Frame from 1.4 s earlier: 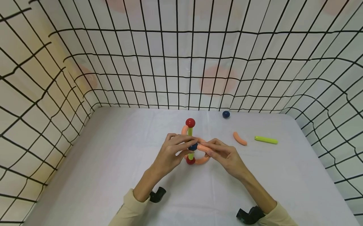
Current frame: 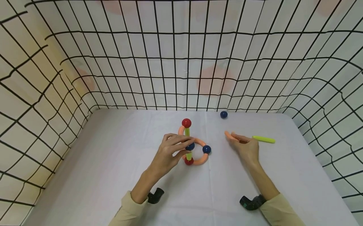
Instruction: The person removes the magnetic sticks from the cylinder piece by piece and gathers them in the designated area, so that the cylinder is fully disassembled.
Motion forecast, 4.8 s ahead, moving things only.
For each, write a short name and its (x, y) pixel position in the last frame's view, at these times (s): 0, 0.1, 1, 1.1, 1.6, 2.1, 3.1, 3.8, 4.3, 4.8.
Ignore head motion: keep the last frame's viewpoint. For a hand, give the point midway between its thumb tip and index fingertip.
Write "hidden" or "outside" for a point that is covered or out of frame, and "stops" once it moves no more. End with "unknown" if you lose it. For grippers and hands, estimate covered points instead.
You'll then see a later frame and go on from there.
curved orange magnetic stick: (181, 131) (181, 131) (181, 131) (181, 131) (181, 131) (181, 131) (181, 133) (182, 136) (186, 142) (189, 145)
red magnetic ball: (187, 123) (187, 123) (187, 123) (187, 123) (187, 123) (187, 123) (186, 123) (184, 124) (182, 128) (182, 133)
blue magnetic ball: (190, 146) (190, 146) (190, 147) (190, 147) (190, 147) (189, 146) (189, 145) (192, 146) (200, 147) (205, 146)
left hand: (194, 146) (194, 146) (194, 146) (194, 146) (194, 147) (193, 145) (184, 145) (186, 151) (188, 157) (190, 162)
right hand: (232, 136) (233, 137) (234, 141) (234, 141) (233, 141) (226, 138) (209, 148) (209, 146) (207, 142) (205, 139)

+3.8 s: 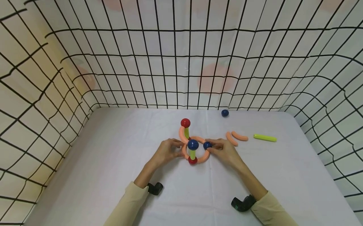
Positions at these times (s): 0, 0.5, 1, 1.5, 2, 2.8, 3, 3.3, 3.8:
curved orange magnetic stick: (183, 134) (187, 140) (190, 144) (193, 145) (190, 143) stops
red magnetic ball: (185, 123) (183, 127) (183, 131) stops
blue magnetic ball: (193, 145) (201, 146) (206, 145) (208, 143) stops
left hand: (187, 149) (189, 156) (191, 161) (191, 163) (185, 138) (203, 145) stops
right hand: (210, 144) (208, 140) (206, 138) (208, 132) (215, 131) (209, 144) stops

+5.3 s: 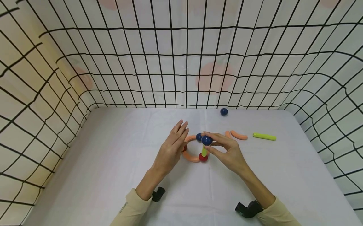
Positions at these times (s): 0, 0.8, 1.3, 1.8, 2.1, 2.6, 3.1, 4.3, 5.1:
curved orange magnetic stick: (184, 145) (184, 145) (184, 145) (184, 145) (184, 145) (180, 144) (180, 145) (188, 151) (188, 151)
blue magnetic ball: (207, 140) (207, 140) (207, 140) (207, 140) (207, 140) (208, 139) (207, 140) (210, 133) (210, 133)
left hand: (189, 136) (188, 135) (188, 134) (184, 131) (174, 128) (184, 145) (186, 148) (185, 152) (187, 136)
right hand: (207, 141) (208, 141) (208, 141) (213, 136) (220, 130) (214, 144) (210, 150) (210, 141) (214, 132)

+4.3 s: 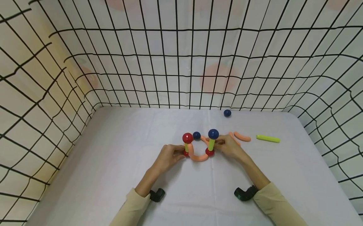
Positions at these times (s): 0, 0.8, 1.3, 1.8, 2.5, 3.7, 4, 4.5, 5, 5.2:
curved orange magnetic stick: (191, 151) (191, 152) (191, 152) (191, 149) (193, 150) (203, 152) (203, 151) (211, 146) (235, 137) (233, 140)
red magnetic ball: (188, 138) (188, 138) (188, 139) (189, 139) (190, 139) (195, 143) (194, 143) (189, 140) stops
left hand: (188, 152) (190, 136) (192, 139) (193, 139) (194, 140) (199, 144) (198, 143) (193, 140) stops
right hand: (213, 142) (217, 133) (198, 146) (195, 148) (196, 148) (206, 151) (206, 151) (217, 148) (238, 135) (236, 137)

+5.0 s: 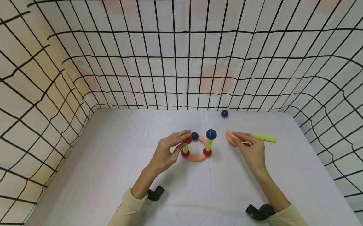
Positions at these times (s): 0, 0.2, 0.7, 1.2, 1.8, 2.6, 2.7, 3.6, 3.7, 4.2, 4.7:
curved orange magnetic stick: (232, 136) (230, 139) (226, 142) stops
right hand: (235, 134) (233, 137) (229, 141) (229, 143) (231, 135) (207, 127) (200, 129) (186, 138) stops

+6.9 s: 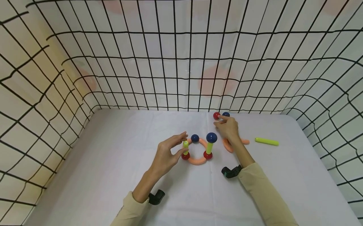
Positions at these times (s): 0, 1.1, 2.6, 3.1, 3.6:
blue magnetic ball: (212, 137) (212, 139) (199, 143) (199, 144) (205, 136)
left hand: (190, 141) (189, 153) (195, 148) (203, 145) (203, 145)
right hand: (219, 119) (205, 140) (206, 136) (201, 146) (207, 138)

